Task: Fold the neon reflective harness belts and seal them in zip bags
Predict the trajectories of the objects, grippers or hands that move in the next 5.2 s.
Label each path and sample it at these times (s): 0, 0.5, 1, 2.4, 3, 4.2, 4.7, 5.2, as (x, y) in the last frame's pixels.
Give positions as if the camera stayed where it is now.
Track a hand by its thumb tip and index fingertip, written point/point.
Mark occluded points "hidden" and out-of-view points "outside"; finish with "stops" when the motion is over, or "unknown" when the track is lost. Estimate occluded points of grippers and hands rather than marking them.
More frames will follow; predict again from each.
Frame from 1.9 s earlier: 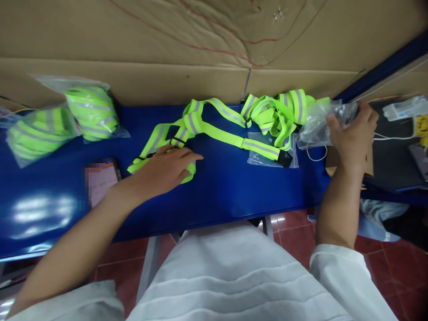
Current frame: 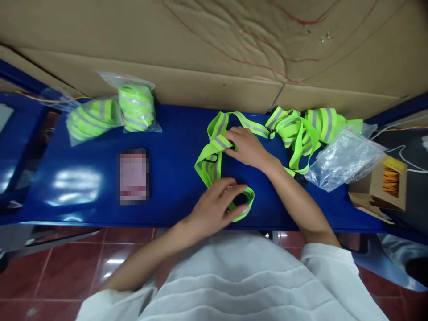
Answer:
neon reflective harness belt with black buckle: (217, 147) (226, 157) (225, 165) (222, 158) (227, 161) (228, 165) (232, 152) (240, 139)
left hand: (245, 205)/(246, 186) (227, 162)/(229, 143) (217, 168)/(208, 170) (220, 165)/(214, 159) (218, 172)/(212, 161) (212, 156)/(207, 152) (203, 146)/(192, 142) (180, 133)/(182, 129)
right hand: (225, 149)/(224, 143) (236, 158)/(226, 159) (232, 152)/(232, 157) (235, 153)/(226, 131) (240, 128)/(241, 128) (254, 117)/(250, 102) (262, 112)/(255, 119) (327, 92)/(325, 85)

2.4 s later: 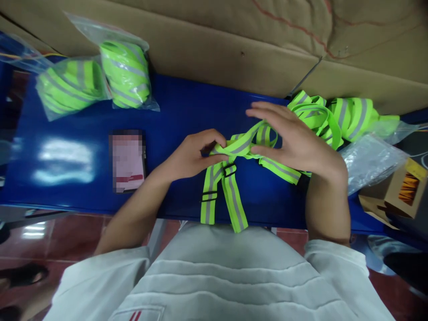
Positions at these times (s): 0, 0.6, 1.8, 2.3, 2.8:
neon reflective harness belt with black buckle: (234, 152) (239, 155) (242, 161) (248, 146) (260, 131)
left hand: (232, 160)/(224, 151) (228, 168)/(222, 154) (224, 150)/(217, 144) (215, 138)/(199, 130) (185, 118)/(188, 112)
right hand: (250, 147)/(242, 118) (260, 116)/(260, 117) (282, 104)/(279, 82) (292, 99)/(279, 107) (385, 78)/(387, 68)

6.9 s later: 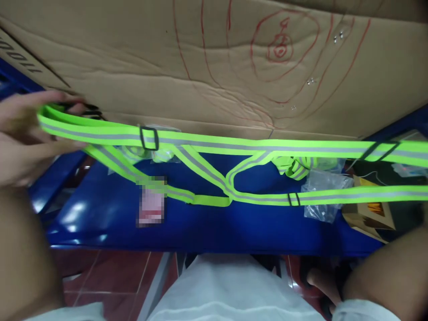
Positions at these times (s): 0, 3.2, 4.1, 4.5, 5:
neon reflective harness belt with black buckle: hidden (242, 217) (252, 182) (250, 181) (254, 174)

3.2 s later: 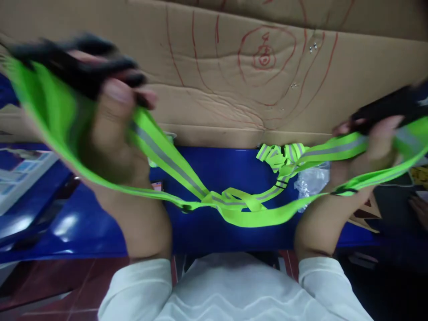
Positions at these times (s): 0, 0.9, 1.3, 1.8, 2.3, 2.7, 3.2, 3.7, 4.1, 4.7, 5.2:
neon reflective harness belt with black buckle: (234, 203) (244, 175) (242, 175) (247, 170) (249, 167) (249, 171) (256, 169) (278, 183) (238, 201) (209, 208) (210, 199)
left hand: (129, 72)/(97, 51) (230, 132)/(230, 137) (240, 162)/(241, 129) (249, 147)/(252, 146) (260, 158)/(256, 142) (259, 150)/(262, 149) (272, 179)/(275, 166) (264, 221)/(286, 228) (227, 223)/(233, 230) (206, 200)/(204, 183) (259, 197)/(253, 176)
right hand: (352, 86)/(326, 83) (257, 139)/(256, 142) (253, 139)/(254, 139) (273, 143)/(265, 132) (281, 127)/(276, 124) (261, 135)/(264, 129) (268, 131)/(271, 129) (325, 109)/(321, 114) (269, 150)/(275, 149) (258, 173)/(263, 168) (264, 174)/(266, 176)

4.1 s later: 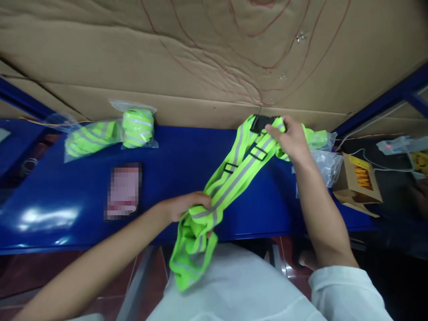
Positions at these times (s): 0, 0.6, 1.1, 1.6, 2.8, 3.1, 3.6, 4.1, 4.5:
neon reflective harness belt with black buckle: (227, 185) (196, 195) (197, 186) (200, 190) (202, 188) (200, 189) (197, 193) (194, 200) (197, 205)
left hand: (214, 210)/(221, 218) (192, 186)/(190, 168) (253, 183)/(247, 161) (242, 186)/(242, 169) (248, 178)/(250, 163) (243, 179)/(245, 163) (243, 178)/(243, 163) (238, 183)/(237, 166) (236, 189)/(239, 174)
right hand: (265, 127)/(272, 127) (252, 157)/(257, 152) (259, 158)/(261, 160) (260, 157)/(262, 155) (259, 157)/(265, 157) (257, 156)/(255, 152) (252, 159)/(243, 147) (255, 163)/(243, 147) (247, 164)/(238, 153)

